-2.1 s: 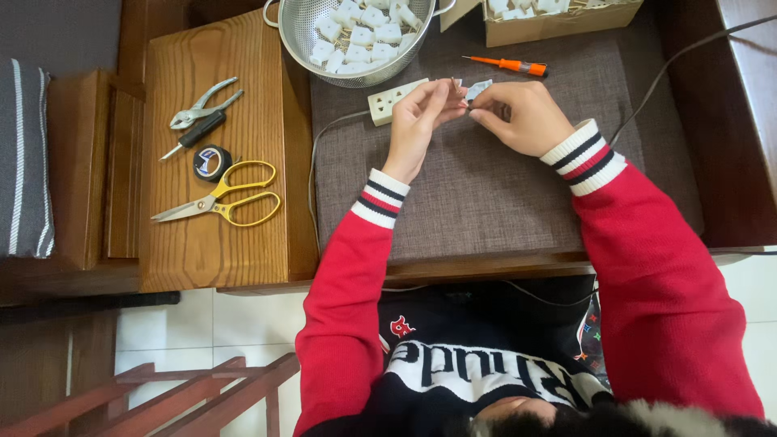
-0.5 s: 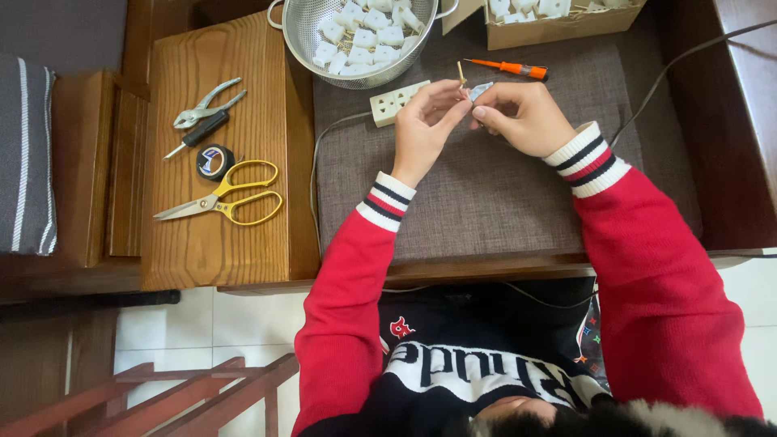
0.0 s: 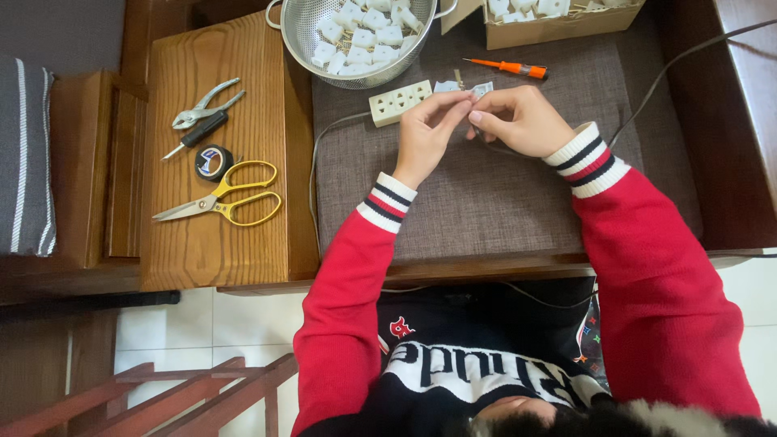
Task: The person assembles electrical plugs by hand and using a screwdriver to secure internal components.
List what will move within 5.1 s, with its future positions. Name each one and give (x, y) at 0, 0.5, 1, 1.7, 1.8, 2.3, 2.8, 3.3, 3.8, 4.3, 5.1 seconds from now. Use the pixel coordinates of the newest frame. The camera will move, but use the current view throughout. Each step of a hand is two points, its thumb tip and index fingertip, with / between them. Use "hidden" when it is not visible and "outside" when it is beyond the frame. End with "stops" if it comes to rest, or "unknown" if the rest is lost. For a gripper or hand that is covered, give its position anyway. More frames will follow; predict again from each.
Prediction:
brass plug pin: (459, 79) (452, 88) (453, 81) (460, 84) (461, 84) (469, 85) (460, 82) (472, 86) (467, 88) (467, 87) (478, 90)
left hand: (468, 101)/(471, 91) (470, 108)/(475, 106) (469, 106)/(466, 97) (473, 109)/(458, 93) (472, 107)/(459, 93) (473, 113)/(466, 89) (466, 107)/(457, 86) (475, 112)/(468, 90) (472, 111)/(461, 85) (474, 112)/(466, 90) (476, 115)/(474, 114)
right hand: (472, 119)/(465, 123) (482, 98)/(480, 100) (480, 97)/(485, 99) (474, 110)/(479, 104) (478, 106)/(479, 105) (484, 105)/(487, 106) (480, 107)/(480, 105) (482, 104)/(489, 121) (478, 110)/(482, 104) (483, 105)/(487, 112) (485, 106)/(491, 114)

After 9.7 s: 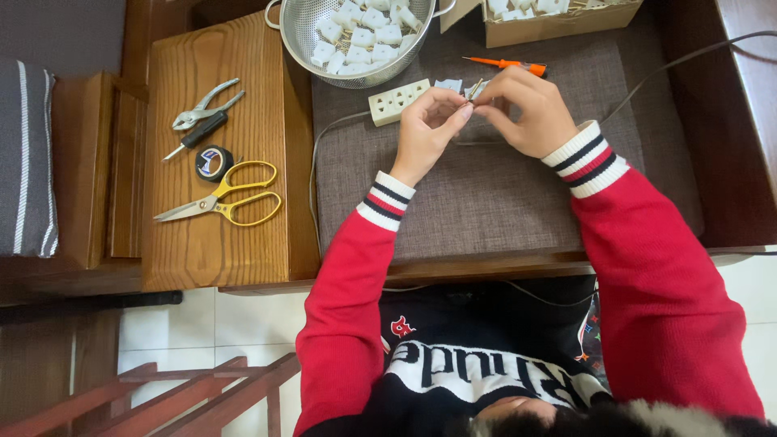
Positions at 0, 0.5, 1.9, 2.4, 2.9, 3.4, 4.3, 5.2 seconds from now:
brass plug pin: (476, 89) (481, 90) (443, 76) (431, 76) stops

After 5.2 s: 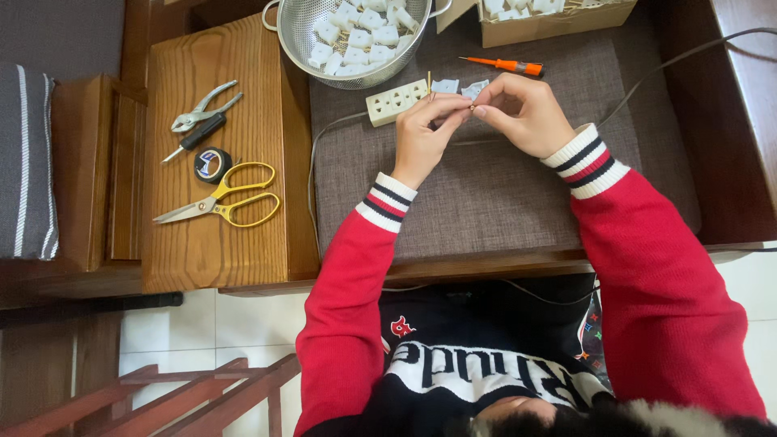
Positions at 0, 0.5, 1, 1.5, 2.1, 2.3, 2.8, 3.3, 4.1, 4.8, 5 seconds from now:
brass plug pin: (429, 81) (427, 82) (428, 83) (429, 83) (429, 83) (429, 82) (429, 83) (429, 83) (439, 75) (453, 78) (452, 78)
brass plug pin: (471, 107) (471, 108) (471, 109) (472, 109) (472, 109) (472, 109) (473, 109) (473, 108) (480, 103) (487, 100) (485, 92)
left hand: (467, 111)/(470, 105) (468, 110)/(469, 106) (467, 110)/(469, 108) (468, 110)/(469, 108) (467, 112)/(469, 108) (469, 111)/(469, 110) (467, 111)/(469, 110) (468, 112)/(470, 109) (474, 118)/(468, 74) (457, 98)/(464, 86) (458, 100)/(460, 83)
right hand: (475, 109)/(478, 105) (473, 111)/(478, 104) (477, 107)/(478, 105) (477, 109)/(476, 104) (477, 106)/(483, 105) (477, 108)/(481, 105) (475, 109)/(478, 106) (477, 107)/(480, 109) (490, 83)/(497, 84) (488, 89)/(494, 80) (487, 95)/(488, 81)

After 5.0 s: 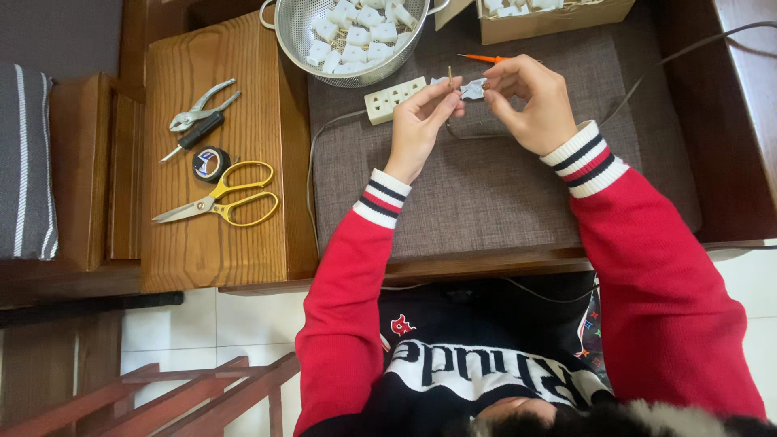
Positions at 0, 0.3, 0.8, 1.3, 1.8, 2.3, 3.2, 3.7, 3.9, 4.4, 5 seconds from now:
brass plug pin: (450, 75) (451, 77) (458, 80) (462, 81) (464, 82) (464, 83) (459, 74) (446, 75) (442, 76) (438, 81) (436, 84)
brass plug pin: (484, 89) (482, 89) (481, 93) (480, 94) (480, 98) (481, 99) (481, 90) (477, 96) (473, 101) stops
left hand: (457, 97)/(459, 80) (459, 98)/(461, 82) (464, 102)/(461, 81) (464, 103)/(461, 83) (466, 105)/(462, 84) (465, 107)/(462, 85) (460, 100)/(466, 91) (470, 109)/(475, 103) (471, 108)/(474, 98) (460, 102)/(468, 91) (464, 106)/(471, 95)
right hand: (486, 91)/(487, 78) (485, 94)/(488, 75) (489, 90)/(484, 79) (488, 90)/(484, 83) (488, 93)/(480, 88) (488, 94)/(478, 92) (486, 90)/(482, 85) (477, 100)/(488, 93) (475, 104)/(484, 98) (479, 95)/(482, 98) (476, 102)/(479, 100)

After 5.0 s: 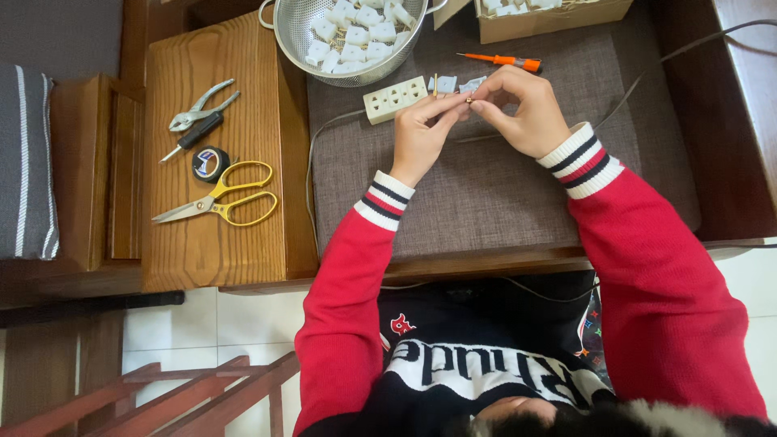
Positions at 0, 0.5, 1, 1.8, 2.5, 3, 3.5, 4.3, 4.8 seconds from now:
brass plug pin: (435, 84) (436, 86) (433, 83) (456, 83) (458, 77) (463, 83) stops
brass plug pin: (470, 100) (471, 100) (469, 98) (477, 93) (485, 89) (480, 96) (478, 97) (473, 102) (473, 104)
left hand: (463, 106)/(469, 94) (467, 109)/(470, 100) (464, 105)/(468, 100) (449, 98)/(440, 52) (458, 98)/(450, 68) (465, 104)/(451, 67) (466, 104)/(452, 68) (465, 108)/(455, 72) (465, 108)/(455, 76)
right hand: (474, 101)/(477, 99) (477, 98)/(479, 97) (467, 110)/(474, 101) (497, 75)/(498, 76) (491, 82)/(485, 84) (487, 86)/(480, 88) (484, 89)/(478, 90) (481, 95)/(473, 98) (475, 102)/(478, 98)

